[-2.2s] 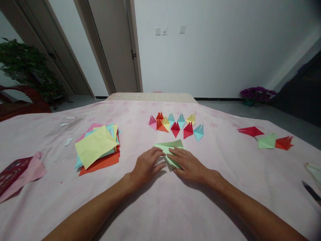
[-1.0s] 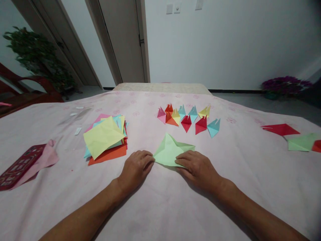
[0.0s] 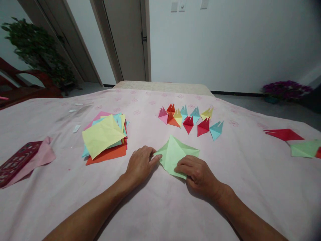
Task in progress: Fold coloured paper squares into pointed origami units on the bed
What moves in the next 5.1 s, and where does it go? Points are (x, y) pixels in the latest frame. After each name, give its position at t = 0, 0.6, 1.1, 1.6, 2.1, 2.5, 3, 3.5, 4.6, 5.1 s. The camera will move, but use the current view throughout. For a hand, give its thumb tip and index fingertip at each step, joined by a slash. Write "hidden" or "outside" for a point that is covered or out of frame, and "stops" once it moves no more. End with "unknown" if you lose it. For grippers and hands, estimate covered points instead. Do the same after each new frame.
light green paper square: (175, 155) (176, 156) (177, 156) (178, 157) (177, 162) (182, 152) (181, 155) (173, 158) (170, 149) (173, 160)
left hand: (158, 155)/(156, 157) (158, 154)/(158, 156) (158, 153)/(159, 153) (157, 152)/(158, 153) (156, 154)/(159, 154) (161, 152)/(160, 152) (171, 154)/(166, 158) (160, 157)/(160, 143) (158, 153)/(152, 157) (154, 155)/(156, 157)
right hand: (189, 176)/(176, 175) (190, 152)/(187, 149) (191, 152)/(191, 154) (194, 152)/(192, 155) (196, 154)/(191, 156) (202, 143)/(198, 137) (212, 145)/(206, 136) (191, 163)/(180, 159) (184, 148)/(188, 154) (193, 159)/(184, 158)

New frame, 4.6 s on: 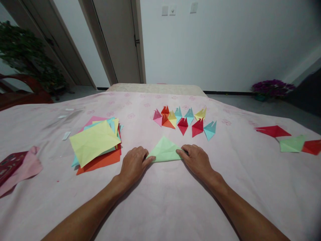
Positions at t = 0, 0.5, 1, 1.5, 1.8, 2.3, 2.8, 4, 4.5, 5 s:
light green paper square: (165, 152) (168, 163) (162, 163) (164, 155) (162, 146) (166, 147) (166, 150) (171, 174) (167, 168) (166, 155)
left hand: (153, 157)/(146, 161) (148, 160)/(150, 162) (141, 156)/(149, 152) (149, 160)/(152, 161) (148, 153)/(148, 157) (145, 154)/(147, 155) (145, 154)/(145, 154) (139, 160)/(146, 161) (150, 167)/(155, 166) (152, 160)/(147, 164)
right hand: (178, 151)/(183, 156) (188, 161)/(179, 161) (187, 161)/(179, 161) (183, 160)/(179, 150) (186, 150)/(182, 139) (186, 154)/(186, 151) (183, 158)/(182, 158) (198, 161)/(192, 165) (184, 166)/(178, 166) (180, 158)/(184, 165)

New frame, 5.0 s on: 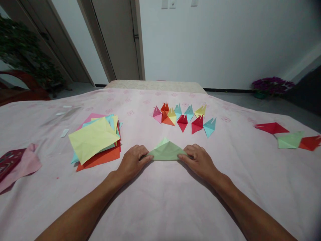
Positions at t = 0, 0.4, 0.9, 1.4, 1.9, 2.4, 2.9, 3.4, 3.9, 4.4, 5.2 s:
light green paper square: (166, 152) (165, 152) (167, 152) (167, 153) (167, 155) (168, 156) (165, 158) (162, 151) (164, 159) (162, 153) (162, 150)
left hand: (152, 156)/(147, 161) (150, 156)/(145, 159) (158, 166)/(169, 159) (146, 180)/(152, 158) (165, 163)/(175, 157) (154, 161)/(157, 162) (151, 162)/(154, 161) (149, 160)/(150, 160) (144, 162)/(149, 159) (142, 162)/(144, 164) (143, 157)/(140, 159)
right hand: (180, 155)/(184, 162) (180, 153)/(187, 159) (179, 155)/(174, 148) (183, 163)/(183, 148) (184, 169)/(180, 169) (185, 162)/(179, 159) (179, 163)/(175, 160) (180, 158)/(176, 158) (182, 161)/(179, 162) (182, 158)/(181, 160) (179, 151)/(183, 155)

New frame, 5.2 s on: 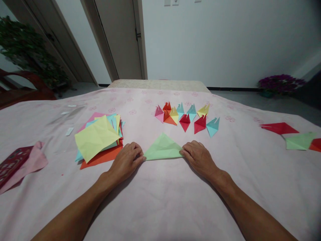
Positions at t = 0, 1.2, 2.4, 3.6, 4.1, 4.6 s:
light green paper square: (164, 149) (163, 150) (163, 151) (163, 152) (165, 155) (161, 162)
left hand: (145, 157)/(142, 159) (142, 156)/(145, 155) (165, 180)/(164, 160) (142, 179)/(143, 162) (150, 167)/(152, 150) (160, 177)/(162, 150)
right hand: (181, 150)/(185, 155) (181, 152)/(187, 154) (183, 153)/(186, 154) (183, 177)/(185, 158) (189, 163)/(182, 153) (187, 160)/(181, 160)

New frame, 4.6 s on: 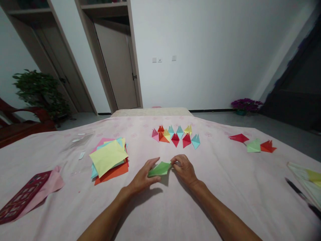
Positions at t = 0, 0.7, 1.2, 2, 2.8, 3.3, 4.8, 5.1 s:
light green paper square: (160, 169) (158, 161) (159, 165) (159, 164) (163, 165) (160, 159) (171, 171) (170, 172)
left hand: (160, 175)/(160, 158) (154, 160)/(157, 165) (150, 160)/(155, 159) (147, 157)/(151, 155) (148, 158)/(153, 157) (148, 159)/(152, 155) (158, 170)/(162, 162) (158, 168)/(160, 159)
right hand: (177, 164)/(173, 165) (172, 170)/(165, 156) (176, 171)/(168, 167) (181, 173)/(171, 167) (183, 168)/(174, 165) (161, 185)/(153, 169) (176, 159)/(170, 157) (173, 159)/(169, 159)

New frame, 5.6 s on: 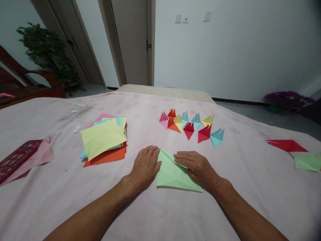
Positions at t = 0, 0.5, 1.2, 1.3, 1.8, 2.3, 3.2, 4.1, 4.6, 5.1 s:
light green paper square: (175, 173) (174, 172) (174, 172) (174, 170) (172, 167) (177, 159) (177, 152) (180, 153) stops
left hand: (160, 162)/(161, 151) (161, 161)/(167, 148) (160, 160)/(163, 149) (159, 159)/(162, 148) (155, 157)/(160, 147) (163, 159)/(166, 150) (159, 152)/(160, 152) (164, 165)/(169, 152) (159, 170)/(163, 153) (174, 150)/(173, 145)
right hand: (185, 165)/(175, 162) (186, 167)/(175, 164) (190, 171)/(179, 167) (192, 171)/(182, 169) (186, 180)/(179, 172) (191, 165)/(178, 157) (184, 155)/(187, 159) (177, 166)/(177, 149) (188, 160)/(189, 146) (190, 169)/(183, 167)

